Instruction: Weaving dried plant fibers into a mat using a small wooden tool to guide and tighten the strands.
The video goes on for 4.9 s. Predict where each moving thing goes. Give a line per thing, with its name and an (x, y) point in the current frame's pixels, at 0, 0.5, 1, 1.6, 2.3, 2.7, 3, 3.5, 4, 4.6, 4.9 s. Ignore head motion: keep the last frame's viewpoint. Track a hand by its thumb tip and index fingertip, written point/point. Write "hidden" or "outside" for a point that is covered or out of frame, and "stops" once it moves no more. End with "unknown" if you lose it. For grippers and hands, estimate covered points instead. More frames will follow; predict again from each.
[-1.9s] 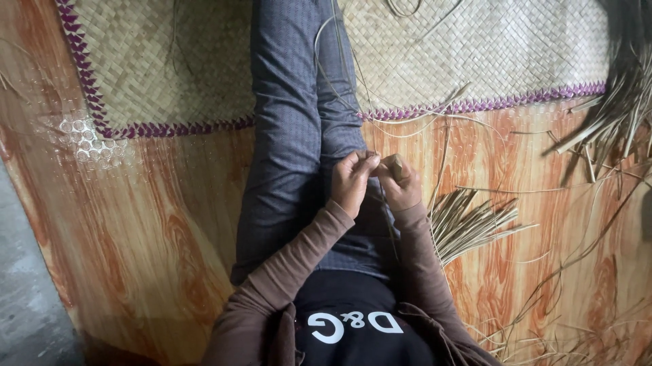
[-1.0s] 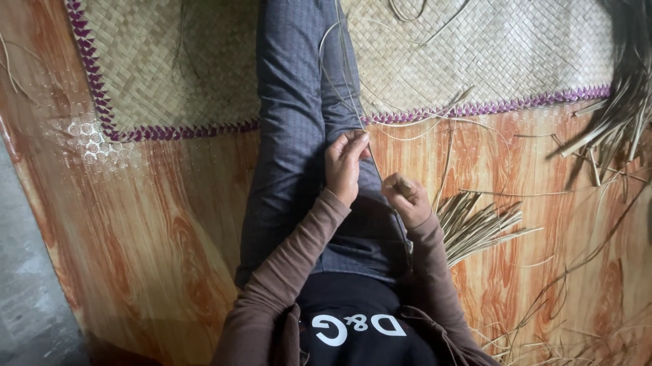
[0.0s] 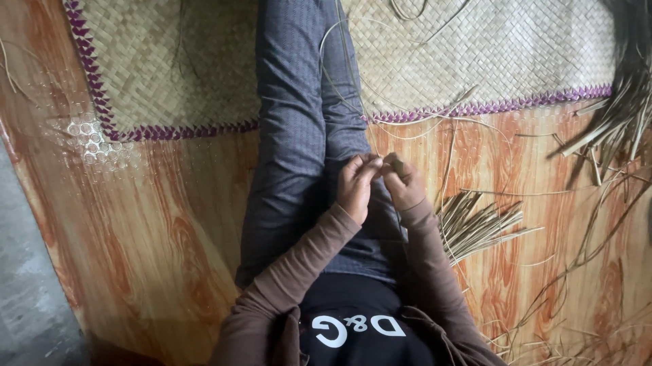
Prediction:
flat wooden stick tool: (397, 168) (388, 190) (397, 203) (404, 172) (397, 204) (413, 166) (409, 174) (408, 175) (405, 168) (407, 173) (409, 176)
left hand: (380, 160)/(380, 162) (376, 144)/(374, 148) (374, 130)/(375, 135) (391, 159)/(387, 162) (379, 135)/(378, 138) (396, 146)/(392, 145) (386, 153)/(386, 156) (389, 160)/(383, 157) (384, 158)/(386, 159) (390, 162)/(383, 160) (386, 165)/(384, 166)
right hand: (383, 168)/(378, 171) (375, 194)/(374, 181) (382, 202)/(381, 202) (387, 168)/(382, 175) (380, 202)/(378, 202) (385, 163)/(388, 161) (387, 163)/(389, 168) (386, 167)/(384, 165) (386, 166)/(383, 167) (392, 161)/(389, 163) (394, 162)/(393, 163)

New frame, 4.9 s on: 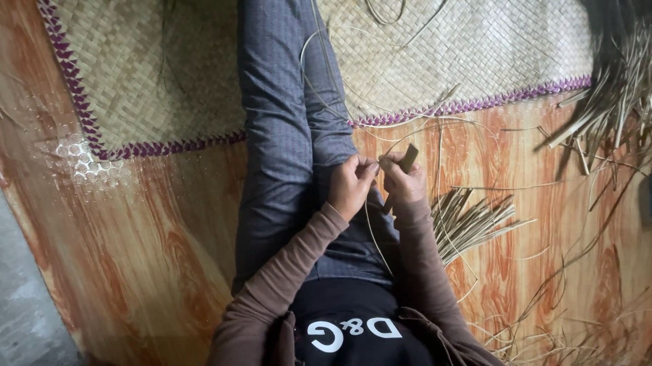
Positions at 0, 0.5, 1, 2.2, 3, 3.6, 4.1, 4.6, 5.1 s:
flat wooden stick tool: (400, 178) (400, 176) (401, 168) (385, 168) (397, 196) (417, 187) (415, 185) (403, 181) (407, 163)
long split dried leaf strip: (378, 163) (381, 169) (381, 163) (367, 157) (363, 138) (402, 166) (391, 166) stops
left hand: (377, 168)/(375, 169) (380, 177)/(380, 173) (380, 176)/(378, 176) (372, 147)/(370, 148) (362, 109)/(358, 113) (388, 157)/(391, 154) (391, 170)/(389, 161) (382, 170)/(382, 171) (382, 181)/(381, 183)
right hand: (384, 165)/(383, 166) (388, 155)/(390, 166) (389, 147)/(387, 150) (372, 170)/(367, 173) (380, 195)/(377, 195) (406, 177)/(399, 177) (398, 172)/(396, 167) (392, 160)/(389, 163) (395, 140)/(400, 150)

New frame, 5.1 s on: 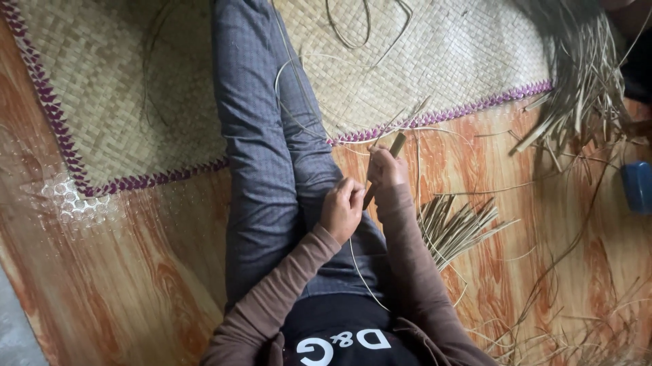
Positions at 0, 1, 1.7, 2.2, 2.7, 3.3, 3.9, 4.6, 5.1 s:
flat wooden stick tool: (384, 171) (402, 156) (410, 163) (379, 153) (379, 166) (386, 155) (383, 157) (383, 174) (387, 162)
long split dried leaf strip: (367, 173) (361, 171) (375, 154) (359, 154) (348, 153) (357, 154) (360, 159) (348, 159) (364, 169)
left hand: (363, 191)/(363, 193) (359, 178)/(360, 182) (376, 156)/(373, 161) (362, 151)/(358, 153) (343, 131)/(341, 136) (358, 140)/(356, 145) (365, 152)/(358, 157) (338, 136)/(340, 143) (366, 165)/(361, 167)
right hand: (371, 151)/(376, 159) (403, 119)/(391, 138) (388, 142)/(387, 150) (357, 161)/(359, 161) (360, 176)/(358, 172) (363, 159)/(364, 160) (363, 164)/(363, 165) (360, 185)/(362, 183) (361, 170)/(361, 169)

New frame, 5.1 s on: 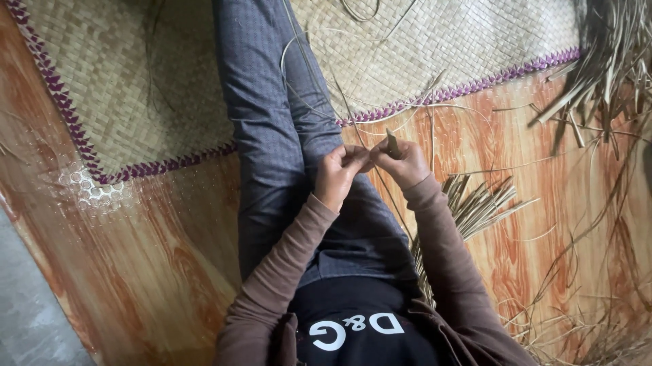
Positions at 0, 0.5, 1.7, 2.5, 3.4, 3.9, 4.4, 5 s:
flat wooden stick tool: (393, 148) (387, 158) (394, 164) (394, 158) (390, 147) (388, 146) (392, 175) (398, 155)
long split dried leaf strip: (369, 156) (355, 142) (353, 138) (371, 161) (365, 149) (364, 148) (348, 131) (372, 157)
left hand: (371, 152)/(367, 153) (353, 123)/(352, 133) (337, 107)/(339, 115) (373, 155)/(370, 159) (363, 137)/(362, 141) (363, 135)/(361, 142) (327, 79)/(326, 88) (378, 151)/(371, 149)
right hand: (365, 157)/(365, 156) (365, 168)/(366, 165) (371, 174)/(373, 171) (373, 165)/(373, 167) (370, 150)/(373, 163) (367, 156)/(371, 162) (373, 187)/(370, 186) (372, 158)/(374, 159)

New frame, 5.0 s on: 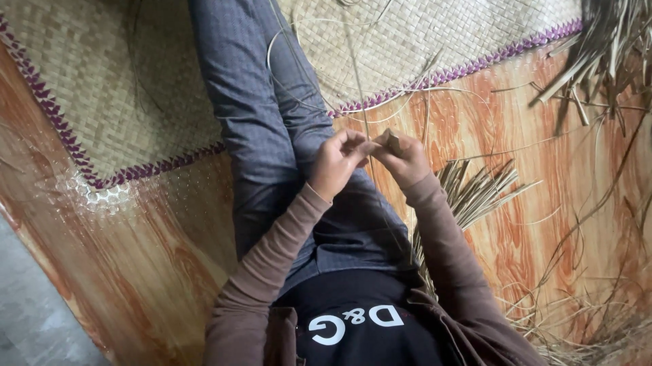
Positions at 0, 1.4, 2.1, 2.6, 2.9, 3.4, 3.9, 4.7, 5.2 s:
flat wooden stick tool: (394, 145) (537, 106) (500, 124) (351, 157) (351, 157) (397, 143) (424, 136) (412, 142) (393, 133)
long split dried leaf strip: (368, 148) (369, 156) (308, 132) (335, 139) (339, 150) (339, 155) (306, 158) (352, 141) (349, 148)
left hand: (373, 143)/(367, 141) (377, 162)/(385, 154) (301, 147)/(298, 146) (339, 154)/(337, 156) (334, 162)/(333, 165) (335, 163)/(331, 166) (290, 165)/(288, 169) (364, 159)/(361, 156) (354, 158)/(355, 158)
right hand: (368, 150)/(370, 151) (527, 67)/(523, 63) (527, 101)/(511, 97) (347, 122)/(350, 138) (335, 131)/(352, 148) (383, 125)/(389, 117) (416, 110)/(429, 131) (406, 121)/(377, 141) (375, 134)/(374, 123)

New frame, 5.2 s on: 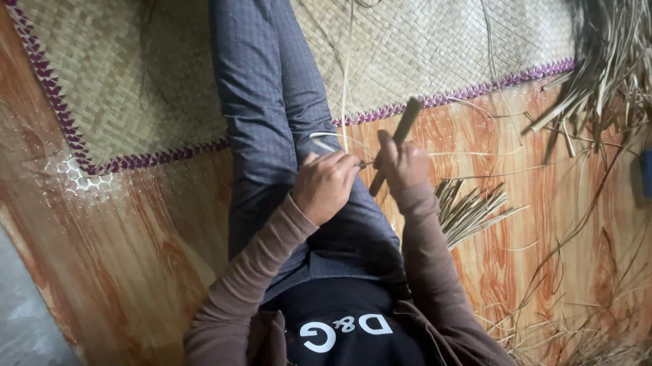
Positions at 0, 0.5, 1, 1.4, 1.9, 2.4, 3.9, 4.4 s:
flat wooden stick tool: (394, 147) (374, 150) (420, 144) (364, 158) (392, 142) (420, 139) (391, 159) (364, 160)
long split dried leaf strip: (351, 158) (349, 153) (297, 159) (274, 134) (270, 130) (265, 129) (265, 123) (251, 125)
left hand: (357, 168)/(357, 168) (354, 170)/(354, 174) (238, 167)/(235, 169) (340, 170)/(343, 168) (332, 175)/(323, 184) (337, 174)/(330, 181) stops
right hand: (377, 146)/(378, 136) (360, 144)/(368, 162) (411, 131)/(409, 159) (347, 152)/(353, 161) (382, 144)/(382, 142) (421, 123)/(413, 123) (384, 146)/(363, 158) (349, 148)/(353, 171)

